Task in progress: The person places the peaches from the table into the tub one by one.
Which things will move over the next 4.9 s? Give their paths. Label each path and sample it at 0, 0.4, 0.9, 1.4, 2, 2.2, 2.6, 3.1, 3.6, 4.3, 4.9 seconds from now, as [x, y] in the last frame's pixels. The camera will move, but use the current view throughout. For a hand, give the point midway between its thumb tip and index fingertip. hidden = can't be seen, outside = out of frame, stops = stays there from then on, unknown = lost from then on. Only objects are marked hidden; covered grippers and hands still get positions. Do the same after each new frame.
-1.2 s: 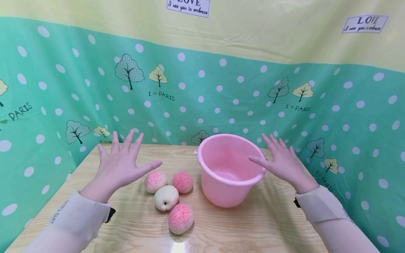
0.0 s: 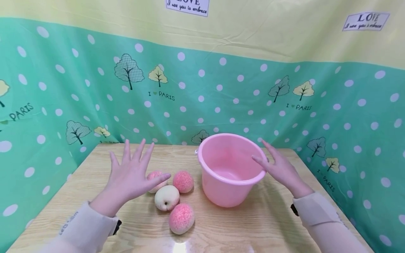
left hand: [157, 158] [162, 164] [175, 182] [182, 192] [189, 203] [190, 205] [192, 209] [193, 215] [193, 219] [191, 224] [188, 223]

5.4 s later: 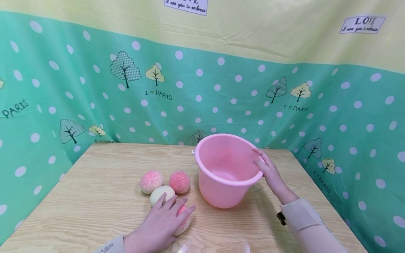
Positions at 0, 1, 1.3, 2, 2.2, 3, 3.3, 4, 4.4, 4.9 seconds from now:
pink and cream peach: [178, 219] [179, 220] [179, 220] [179, 217] [178, 215] [177, 210] [177, 209] [176, 206] [177, 203] [179, 203]
left hand: [182, 224] [182, 221] [182, 221] [182, 220] [182, 216] [179, 214] [178, 213] [178, 207] stops

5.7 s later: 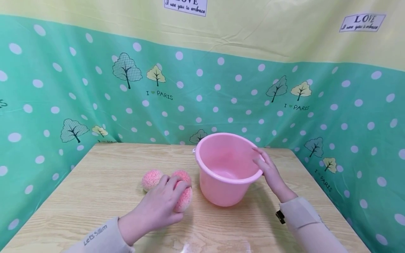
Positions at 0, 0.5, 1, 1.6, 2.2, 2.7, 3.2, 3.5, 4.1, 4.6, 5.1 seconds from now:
pink and cream peach: [179, 197] [179, 193] [181, 191] [182, 187] [185, 180] [189, 169] [194, 160] [198, 156] [204, 151] [208, 148] [209, 147]
left hand: [181, 200] [182, 196] [183, 195] [185, 190] [188, 184] [192, 172] [197, 162] [203, 160] [209, 154] [212, 148] [214, 147]

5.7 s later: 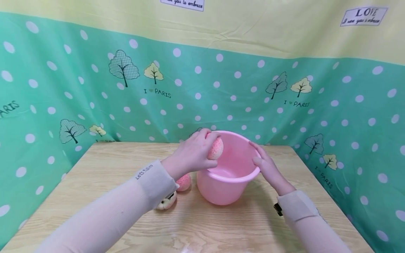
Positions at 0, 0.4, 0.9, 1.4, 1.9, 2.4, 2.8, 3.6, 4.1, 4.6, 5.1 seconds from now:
pink and cream peach: [211, 147] [214, 147] [216, 148] [221, 148] [222, 148] [224, 148] [223, 148] [223, 149] [221, 168] stops
left hand: [215, 149] [218, 148] [222, 148] [226, 149] [228, 149] [230, 150] [229, 150] [229, 151] [231, 152] [228, 150] [224, 147]

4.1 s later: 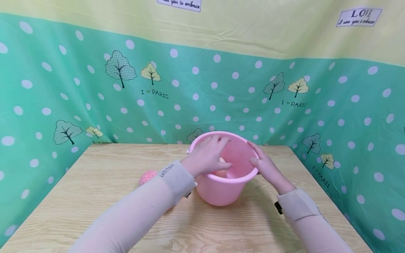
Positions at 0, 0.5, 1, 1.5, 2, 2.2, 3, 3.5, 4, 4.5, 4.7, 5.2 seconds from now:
left hand: [229, 153] [226, 151] [222, 148] [214, 148] [211, 150] [206, 149] [195, 151] [189, 156] [182, 161] [176, 168] [175, 170] [172, 175]

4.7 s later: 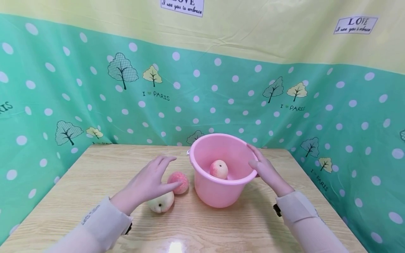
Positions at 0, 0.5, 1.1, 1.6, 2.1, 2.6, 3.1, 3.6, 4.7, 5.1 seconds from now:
left hand: [175, 171] [173, 176] [171, 180] [171, 183] [169, 185] [169, 188] [168, 190] [168, 190] [168, 193] [168, 197]

